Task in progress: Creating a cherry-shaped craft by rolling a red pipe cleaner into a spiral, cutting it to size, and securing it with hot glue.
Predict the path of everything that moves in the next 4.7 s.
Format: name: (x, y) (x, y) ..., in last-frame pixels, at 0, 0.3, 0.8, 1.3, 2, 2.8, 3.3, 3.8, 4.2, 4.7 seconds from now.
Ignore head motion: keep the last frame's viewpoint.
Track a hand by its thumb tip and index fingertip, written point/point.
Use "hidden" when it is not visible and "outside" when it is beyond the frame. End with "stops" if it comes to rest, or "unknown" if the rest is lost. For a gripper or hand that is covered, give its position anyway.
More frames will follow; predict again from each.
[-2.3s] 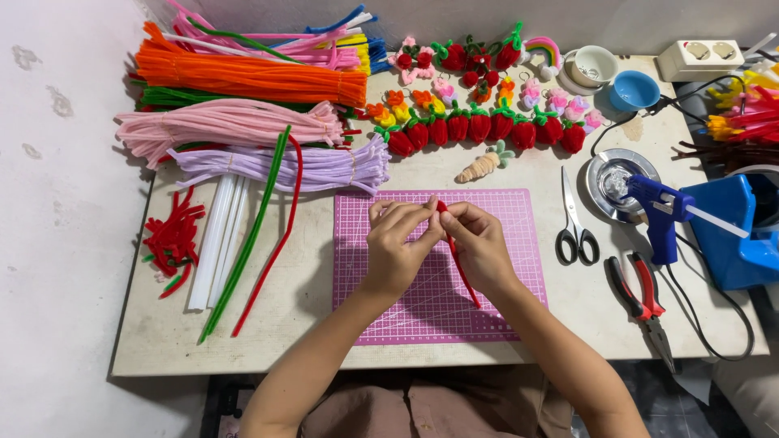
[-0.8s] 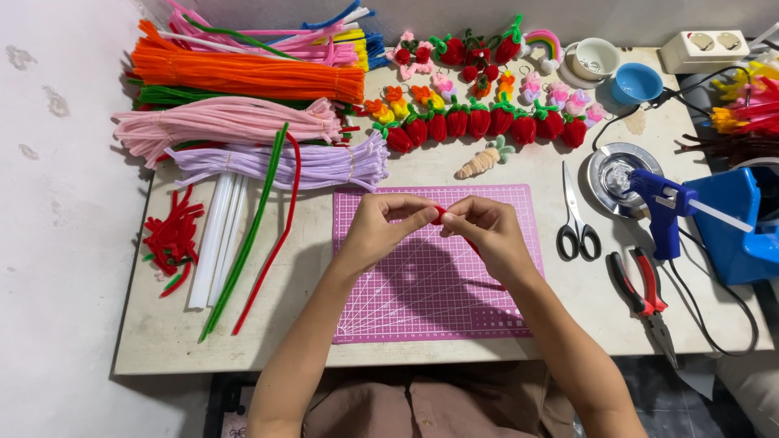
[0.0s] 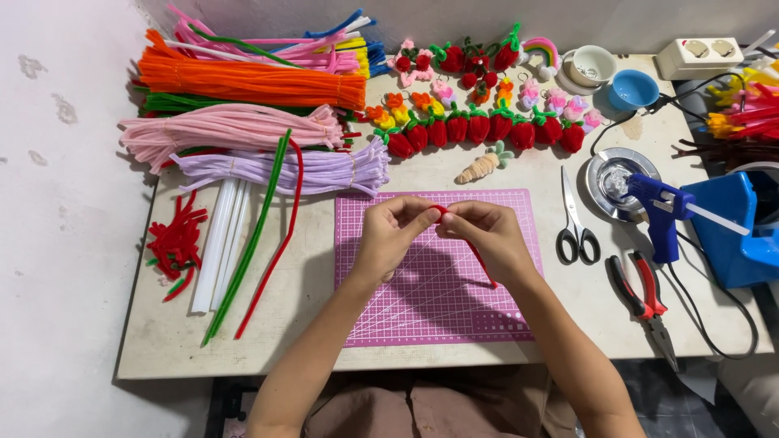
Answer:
black-handled scissors: (573, 225) (573, 225) (573, 225) (573, 225) (573, 225) (573, 225) (573, 225) (573, 225) (572, 226) (577, 243)
left hand: (442, 212)/(438, 205) (436, 219)/(441, 213) (439, 238)/(436, 226) (430, 211)/(429, 213) (435, 215)/(441, 214) (449, 228)/(448, 219) (443, 224)/(442, 210) (437, 217)/(438, 214) (427, 213)/(426, 202) (426, 212)/(427, 203)
right hand: (445, 217)/(441, 214) (447, 220)/(441, 223) (444, 228)/(439, 227) (442, 216)/(438, 213) (450, 215)/(445, 220) (454, 215)/(448, 223) (446, 221)/(446, 220) (444, 223)/(440, 216) (580, 249)/(599, 268) (581, 265)/(582, 284)

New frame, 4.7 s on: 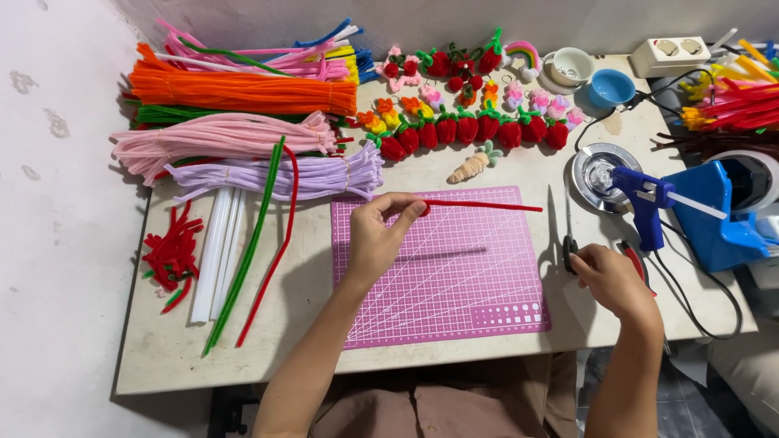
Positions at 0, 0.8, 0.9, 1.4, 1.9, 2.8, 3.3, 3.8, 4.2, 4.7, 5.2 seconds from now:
red pipe cleaner spiral: (424, 208) (441, 228) (443, 230) (448, 235) (449, 235) (434, 218) (440, 220) (452, 228) (451, 223) stops
short straight red pipe cleaner piece: hidden hidden hidden hidden hidden (467, 223) (480, 207) (551, 203) stops
black-handled scissors: (568, 234) (460, 264) (461, 261) (466, 259) (466, 257) (563, 234) stops
left hand: (423, 209)/(423, 200) (443, 225)/(444, 220) (444, 227)/(445, 221) (448, 232)/(451, 226) (449, 231)/(452, 225) (438, 215)/(436, 207) (441, 216)/(441, 210) (455, 226)/(454, 219) (453, 221)/(452, 215) (445, 214)/(445, 208) (447, 216)/(449, 210)
right hand: (574, 256)/(576, 274) (464, 300)/(444, 300) (466, 296)/(440, 291) (463, 294)/(453, 299) (464, 286)/(455, 296) (566, 254)/(584, 254) (507, 234)/(509, 231) (461, 225)/(460, 219) (458, 224)/(454, 224) (448, 226)/(449, 220) (459, 222)/(457, 216)

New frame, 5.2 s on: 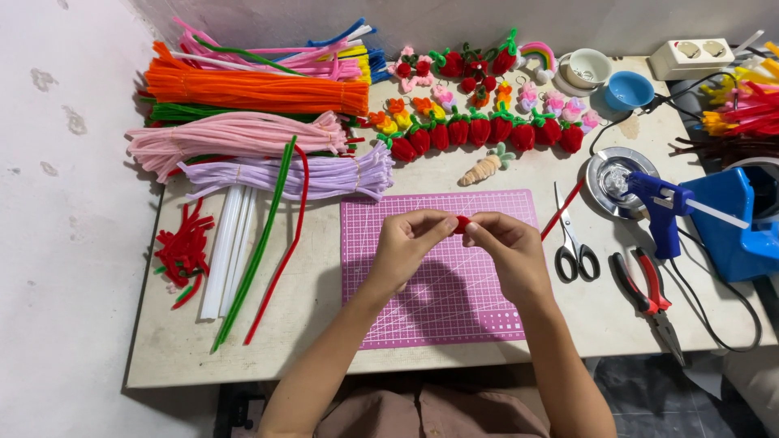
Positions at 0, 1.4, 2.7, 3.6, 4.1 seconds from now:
red pipe cleaner spiral: (461, 224) (452, 247) (455, 244) (457, 237) (448, 222)
left hand: (455, 220)/(457, 214) (449, 237)/(458, 248) (457, 243)/(458, 240) (454, 235)/(454, 235) (445, 221)/(444, 223)
right hand: (468, 226)/(466, 220) (461, 243)/(455, 241) (460, 243)/(459, 238) (619, 251)/(627, 280) outside

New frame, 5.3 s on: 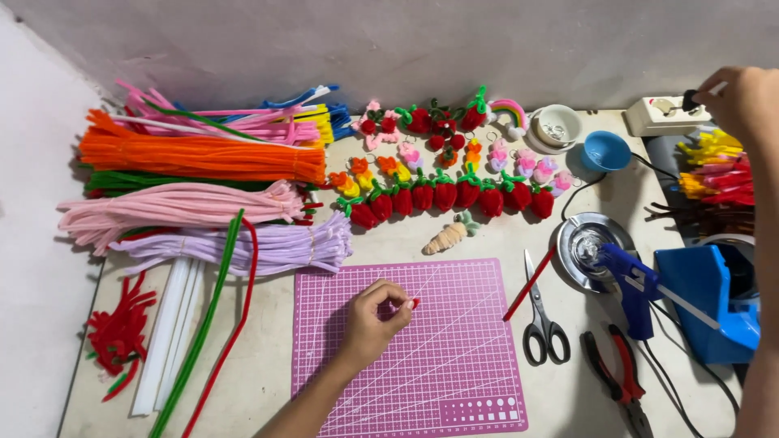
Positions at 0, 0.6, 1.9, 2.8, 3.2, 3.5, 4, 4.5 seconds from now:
black power plug: (693, 100) (667, 111) (664, 116) (663, 116) (661, 115) (662, 116) (660, 118) (651, 115)
right hand: (692, 94)/(702, 93) (690, 102)/(661, 105) (670, 108)/(667, 109) (669, 109)/(665, 106) (668, 106)/(661, 107) (654, 107)/(670, 111) (663, 117)/(678, 114) (659, 116)/(659, 124)

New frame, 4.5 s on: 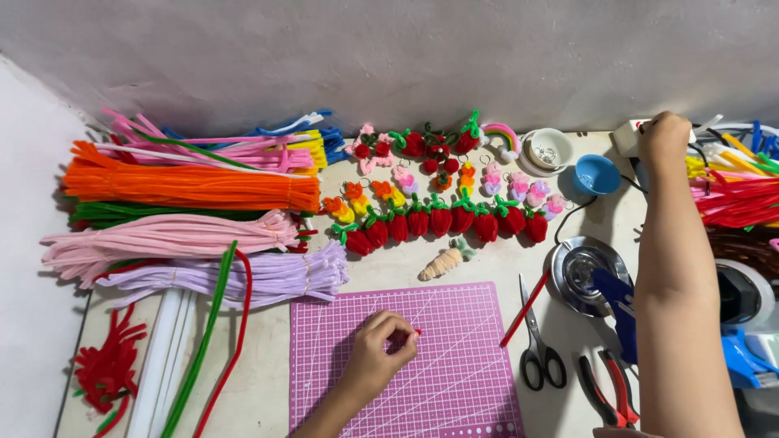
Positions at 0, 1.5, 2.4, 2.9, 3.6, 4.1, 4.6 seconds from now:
red pipe cleaner spiral: (417, 332) (377, 360) (388, 362) (393, 362) (391, 378) (388, 404) (384, 387)
black power plug: (644, 127) (658, 202) stops
left hand: (413, 338)/(412, 337) (368, 352)/(380, 343) (382, 357)/(394, 360) (381, 358)/(392, 358) (382, 368)/(391, 369) (382, 397)/(385, 405) (377, 383)/(384, 383)
right hand: (652, 128)/(652, 135) (377, 378)/(375, 375) (385, 372)/(390, 365) (381, 378)/(390, 364) (395, 380)/(390, 391) (394, 402)/(393, 411) (402, 380)/(395, 388)

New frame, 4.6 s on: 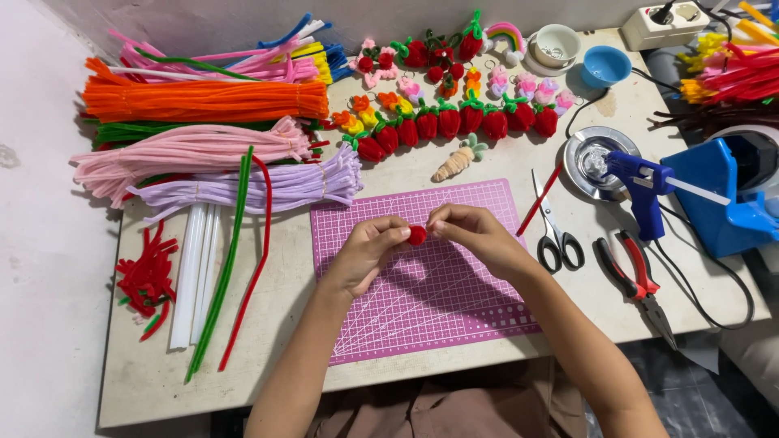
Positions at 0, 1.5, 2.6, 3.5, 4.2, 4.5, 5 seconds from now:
red pipe cleaner spiral: (416, 235) (407, 216) (408, 210) (411, 213) (415, 216) (415, 214) (419, 219)
left hand: (411, 230)/(416, 233) (397, 215)/(405, 216) (399, 217)/(407, 209) (403, 219)/(411, 213) (408, 221)/(415, 215) (407, 220)/(415, 215) (411, 225)/(418, 219)
right hand: (433, 225)/(427, 235) (528, 196)/(528, 191) (622, 208)/(670, 189) (621, 193)/(634, 188) (626, 186)/(640, 207) (618, 190)/(642, 197) (612, 191)/(644, 209)

